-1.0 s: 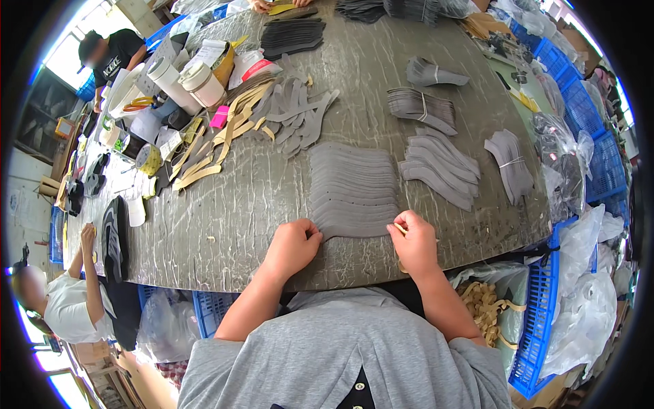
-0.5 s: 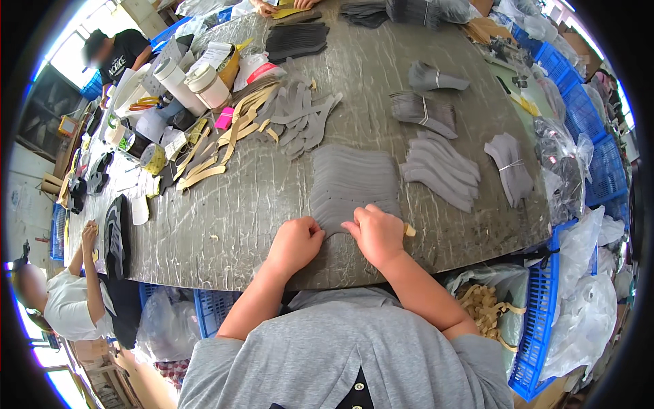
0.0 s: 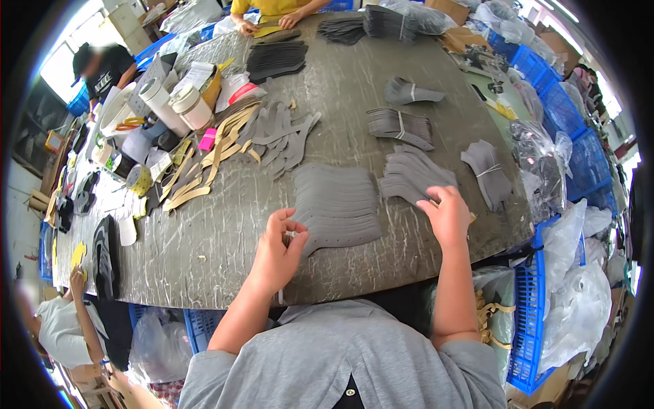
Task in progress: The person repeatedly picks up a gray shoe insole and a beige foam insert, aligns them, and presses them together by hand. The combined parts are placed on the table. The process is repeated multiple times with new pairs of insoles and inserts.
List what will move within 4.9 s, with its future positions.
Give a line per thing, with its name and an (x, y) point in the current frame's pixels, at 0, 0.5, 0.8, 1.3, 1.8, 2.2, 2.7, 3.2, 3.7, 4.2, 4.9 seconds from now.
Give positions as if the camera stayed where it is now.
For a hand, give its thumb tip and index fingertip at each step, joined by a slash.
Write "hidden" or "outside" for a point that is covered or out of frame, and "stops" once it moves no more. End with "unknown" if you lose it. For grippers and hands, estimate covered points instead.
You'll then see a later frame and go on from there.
gray curved insole strip: (411, 192) hidden hidden hidden (327, 253) (334, 284) (336, 252) (338, 241) stops
beige backing paper strip: (471, 218) hidden hidden hidden (333, 288) (348, 287) hidden hidden hidden hidden hidden
beige backing paper strip: hidden hidden hidden (341, 259) (350, 285) (358, 272) hidden hidden hidden hidden hidden
left hand: (301, 236)/(292, 212) (355, 291)/(339, 226) (353, 296)/(344, 230) (348, 300)/(339, 223) (324, 248)/(332, 224) (327, 260)/(328, 250) (288, 253)/(285, 251) (301, 252)/(298, 249) (306, 247)/(300, 247) stops
right hand: (420, 202)/(425, 199) (322, 266)/(319, 265) (322, 270)/(318, 268) (323, 266)/(321, 264) (328, 257)/(329, 261) (364, 245)/(360, 247) (464, 298)/(468, 298) (372, 235)/(374, 223) (373, 234)/(377, 218) (374, 233)/(378, 217) (330, 281)/(328, 244)

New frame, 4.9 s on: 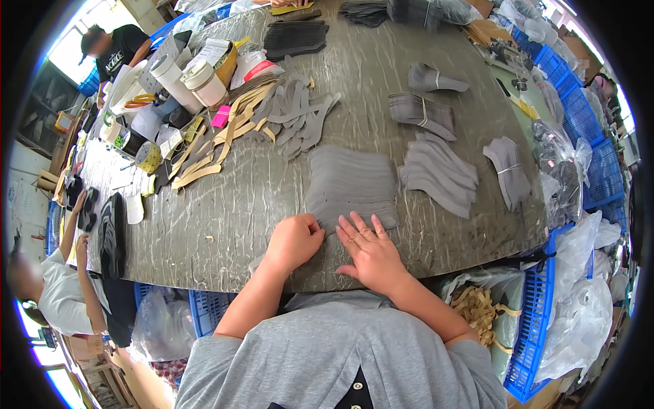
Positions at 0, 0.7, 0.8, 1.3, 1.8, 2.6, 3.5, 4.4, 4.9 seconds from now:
gray curved insole strip: hidden hidden (427, 189) (388, 216) (330, 254) (340, 243) (349, 233) (352, 229) hidden
gray curved insole strip: hidden hidden hidden hidden hidden (433, 285) (398, 278) (392, 216) (380, 247)
beige backing paper strip: hidden hidden hidden hidden hidden (427, 273) (390, 268) (422, 264) (381, 279)
left hand: (320, 232)/(313, 232) (319, 237)/(326, 218) (322, 241)/(335, 220) (361, 291)/(359, 220) (325, 229)/(328, 208) (292, 242)/(288, 243) (316, 238)/(310, 237) (318, 232)/(318, 223) (380, 267)/(373, 242)
right hand: (342, 270)/(342, 230) (406, 214)/(406, 207) (433, 199)/(435, 191) (331, 261)/(326, 258) (357, 235)/(353, 237) (418, 236)/(420, 220) (386, 230)/(391, 227) (419, 227)/(421, 223) (406, 209)/(397, 200)

